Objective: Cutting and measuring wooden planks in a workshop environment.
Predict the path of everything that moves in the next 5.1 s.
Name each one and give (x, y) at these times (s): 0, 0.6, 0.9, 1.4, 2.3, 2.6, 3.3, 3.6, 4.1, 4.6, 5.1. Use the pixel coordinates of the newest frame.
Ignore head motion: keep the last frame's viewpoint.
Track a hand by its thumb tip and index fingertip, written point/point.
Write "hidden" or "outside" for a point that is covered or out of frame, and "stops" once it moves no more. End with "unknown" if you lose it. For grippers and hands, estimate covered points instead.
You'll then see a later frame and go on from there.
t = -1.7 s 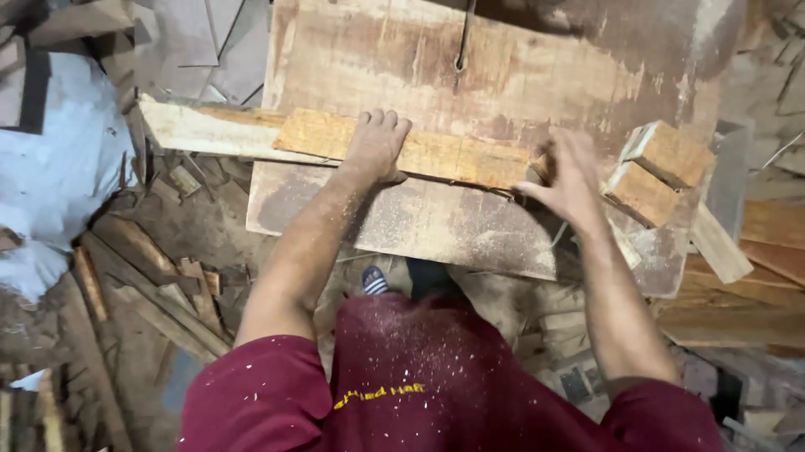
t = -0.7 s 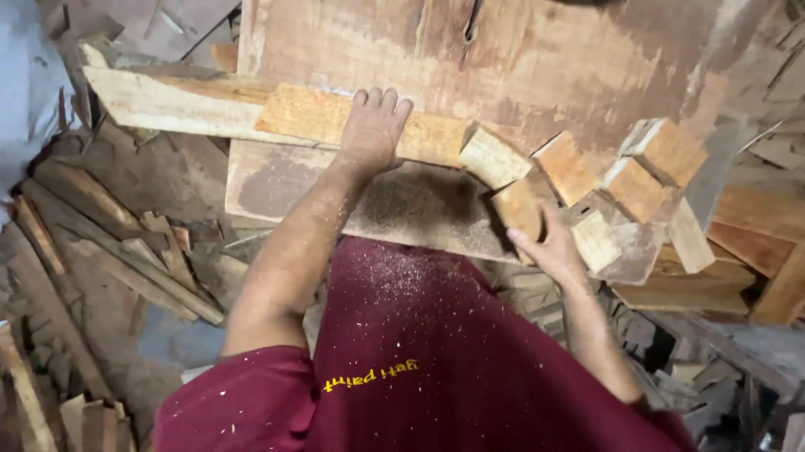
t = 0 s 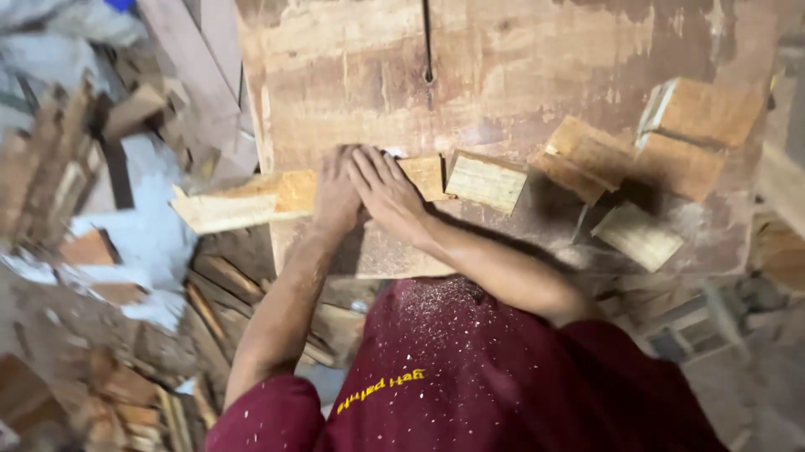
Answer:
stack of long wooden planks: (308, 193) (305, 151) (300, 110) (301, 67) (322, 165) (329, 173) (330, 173) (334, 171) (339, 173) (332, 167) (368, 178)
thin orange wood piece: (711, 112) (711, 112) (711, 112) (711, 112) (711, 112) (711, 112) (711, 112) (711, 112) (711, 112) (711, 112) (692, 105)
left hand: (375, 194)/(362, 150) (341, 174)/(326, 123) (332, 139)/(314, 80) (331, 94)/(312, 31) (343, 190)/(331, 138) (345, 200)/(329, 146) (341, 201)/(323, 146) (342, 198)/(332, 145) (344, 196)/(337, 147) (363, 190)/(352, 141) (403, 201)/(396, 151)
right hand: (391, 201)/(353, 164) (364, 139)/(354, 118) (365, 113)/(342, 72) (369, 80)/(344, 9) (378, 167)/(360, 127) (427, 192)/(443, 163) (434, 206)/(438, 181) (425, 217)/(440, 181) (431, 227)/(447, 184) (637, 186)/(679, 151) (678, 146)/(720, 84)

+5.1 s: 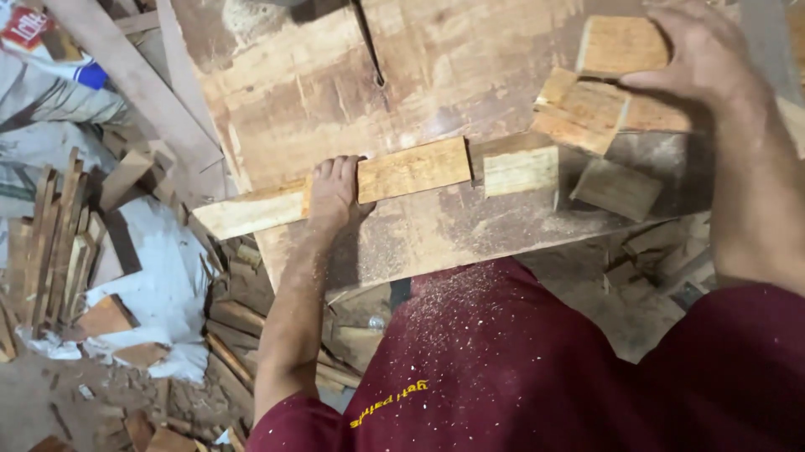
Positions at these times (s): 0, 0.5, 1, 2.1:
stack of long wooden planks: (335, 188) (346, 187) (366, 176) (323, 190)
thin orange wood piece: (625, 46) (493, 154) hidden (426, 161)
left hand: (374, 203)/(356, 156) (405, 221)/(372, 139) (428, 192)/(411, 137) (359, 211)/(326, 151)
right hand: (623, 89)/(646, 20) (449, 201)/(473, 137) (466, 207)/(479, 171) (431, 189)/(418, 133)

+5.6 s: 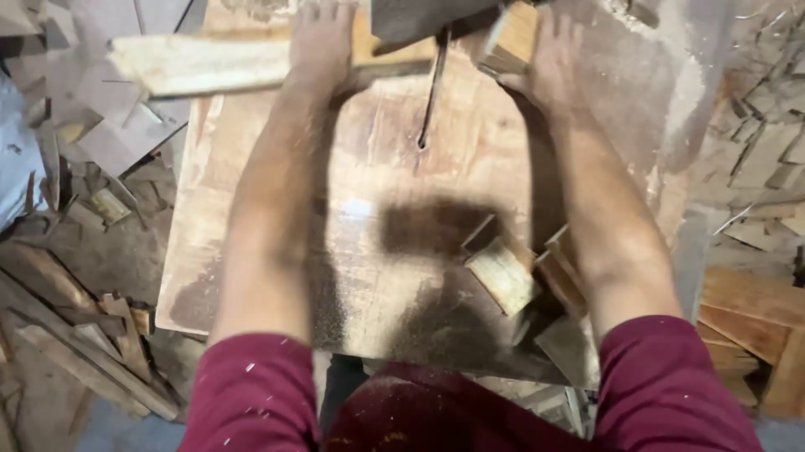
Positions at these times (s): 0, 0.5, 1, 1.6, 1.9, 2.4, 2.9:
stack of long wooden planks: hidden (317, 258) (328, 268) (355, 269) (382, 269) (374, 269) (325, 260)
thin orange wood piece: (519, 31) (646, 175) (448, 284) (428, 275) (438, 275) (437, 274) (420, 268)
block of stacked short wood pieces: (506, 46) (639, 177) (671, 246) hidden hidden hidden hidden
right hand: (503, 84)/(545, 8) (626, 206)/(670, 156) (434, 315)/(461, 257) (453, 321)/(462, 294) (447, 326)/(469, 293) (446, 323)/(472, 289) (421, 298)/(438, 248)

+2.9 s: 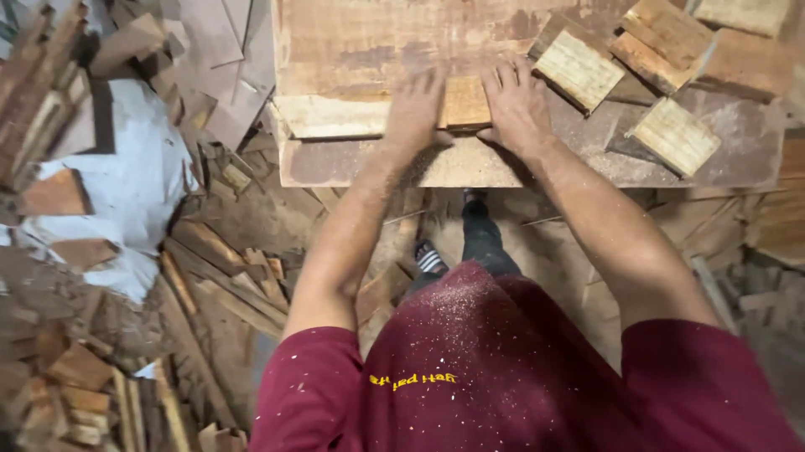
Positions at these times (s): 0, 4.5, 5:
stack of long wooden planks: (384, 112) outside (378, 123)
thin orange wood piece: (473, 100) outside outside
left hand: (450, 144)/(438, 66) outside (426, 127)/(440, 99)
right hand: (481, 136)/(485, 69) outside (614, 3)/outside

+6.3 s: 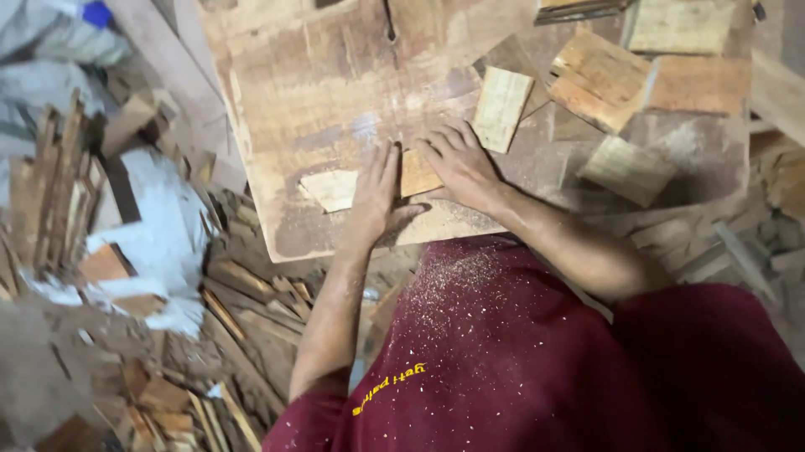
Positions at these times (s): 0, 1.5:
stack of long wooden planks: (377, 182) (401, 172)
left hand: (430, 211)/(393, 143) (416, 201)/(400, 144)
right hand: (429, 200)/(420, 138) (468, 205)/(476, 171)

